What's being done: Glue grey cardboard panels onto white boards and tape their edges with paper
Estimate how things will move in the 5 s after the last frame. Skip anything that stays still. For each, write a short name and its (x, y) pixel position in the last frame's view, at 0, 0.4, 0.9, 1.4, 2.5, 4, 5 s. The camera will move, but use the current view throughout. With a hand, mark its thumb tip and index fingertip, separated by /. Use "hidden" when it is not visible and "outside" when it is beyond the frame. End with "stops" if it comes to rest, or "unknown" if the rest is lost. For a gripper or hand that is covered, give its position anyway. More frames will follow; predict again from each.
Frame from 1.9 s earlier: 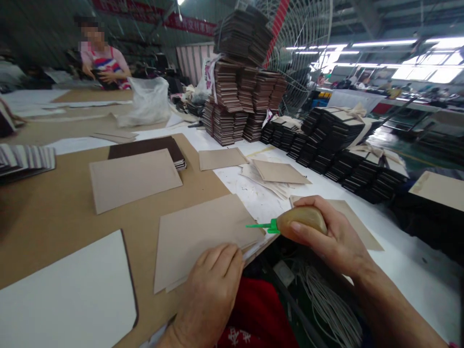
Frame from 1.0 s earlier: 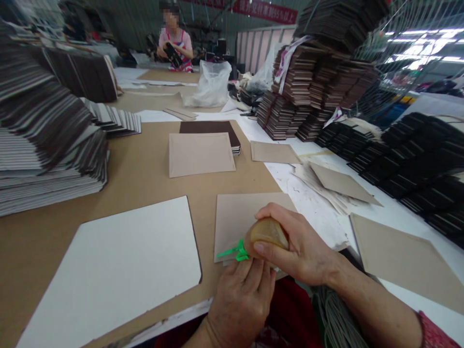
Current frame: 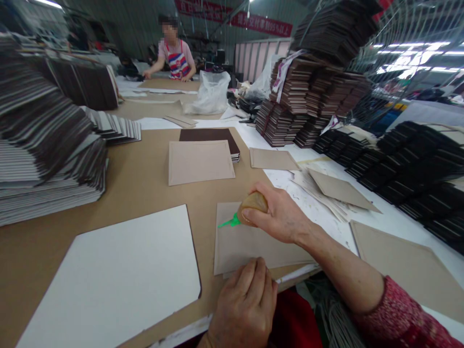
glue bottle with green nozzle: (251, 208) (250, 193) (253, 187) (276, 185) (315, 188) (321, 191) (350, 228)
left hand: (273, 286)/(272, 273) (272, 284)/(272, 273) (273, 284)/(273, 273) (264, 289)/(270, 274) (260, 287)/(268, 275) (256, 291)/(266, 278) (257, 292)/(268, 279)
right hand: (247, 210)/(250, 201) (247, 195)/(250, 187) (251, 191)/(255, 183) (272, 187)/(276, 181) (313, 189)/(319, 186) (318, 193)/(323, 189) (346, 233)/(346, 222)

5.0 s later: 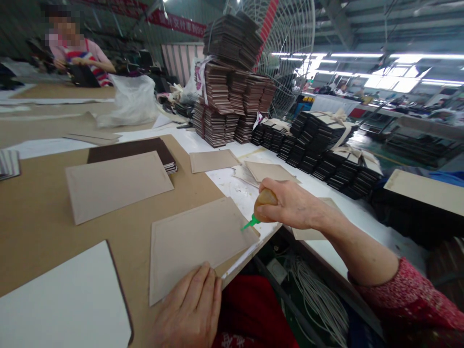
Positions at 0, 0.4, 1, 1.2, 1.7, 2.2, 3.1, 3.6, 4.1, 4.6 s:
glue bottle with green nozzle: (265, 204) (275, 214) (254, 189) (255, 190) (261, 197) (254, 189) (266, 206) (281, 221) (297, 212) (272, 232)
left hand: (206, 295)/(217, 277) (210, 295)/(220, 279) (204, 296)/(217, 277) (206, 295)/(217, 277) (204, 295)/(217, 277) (205, 296)/(216, 277) (210, 293)/(219, 277) (210, 292)/(219, 277) (213, 269)/(213, 257) (206, 270)/(212, 257)
right hand: (261, 209)/(263, 200) (270, 220)/(274, 208) (251, 193)/(255, 187) (252, 194)/(255, 187) (258, 201)/(261, 193) (251, 193)/(256, 186) (262, 210)/(267, 202) (276, 224)/(280, 215) (298, 204)/(293, 204) (278, 220)/(271, 221)

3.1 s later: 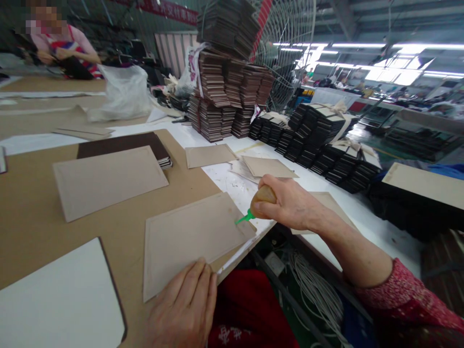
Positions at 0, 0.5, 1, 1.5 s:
glue bottle with green nozzle: (262, 201) (277, 216) (293, 206) (268, 227)
left hand: (206, 288)/(215, 273) (205, 287)/(214, 272) (208, 264)/(209, 252) (201, 265)/(208, 253)
right hand: (258, 205)/(263, 197) (272, 219)/(276, 210) (295, 198)/(290, 198) (274, 215)/(267, 216)

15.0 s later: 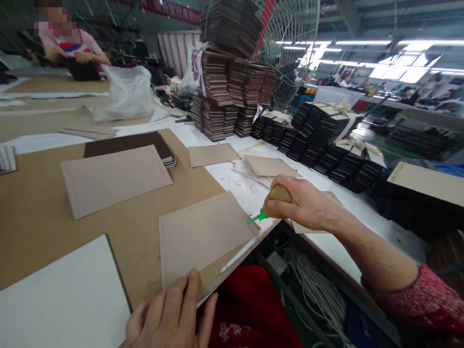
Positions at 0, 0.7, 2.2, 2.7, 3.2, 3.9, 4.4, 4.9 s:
glue bottle with green nozzle: (277, 201) (307, 201) (267, 172) (227, 161) (227, 166) stops
grey cardboard panel: (205, 235) (210, 229) hidden hidden (27, 239) outside (100, 185) (215, 160)
left hand: (205, 293)/(196, 270) (208, 268)/(207, 266) unknown
right hand: (273, 203)/(276, 195) (311, 186)/(298, 187) (271, 170)/(264, 161) (223, 158)/(228, 156) (202, 184)/(202, 186) (134, 245)/(153, 255) (156, 222)/(168, 228) (238, 198)/(243, 201)

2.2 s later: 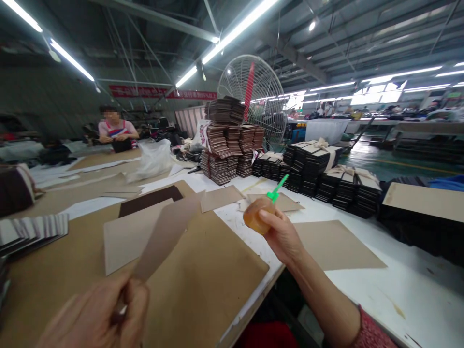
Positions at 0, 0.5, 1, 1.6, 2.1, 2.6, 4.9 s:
glue bottle with green nozzle: (260, 214) (231, 204) (231, 209) stops
grey cardboard panel: hidden hidden (85, 293) (72, 279) (139, 241) (218, 209) (171, 308)
right hand: (260, 212)/(257, 205) (227, 202)/(231, 200) (209, 231)/(209, 232) (160, 289)/(172, 301) (176, 268)/(184, 274) (238, 239)/(243, 242) unknown

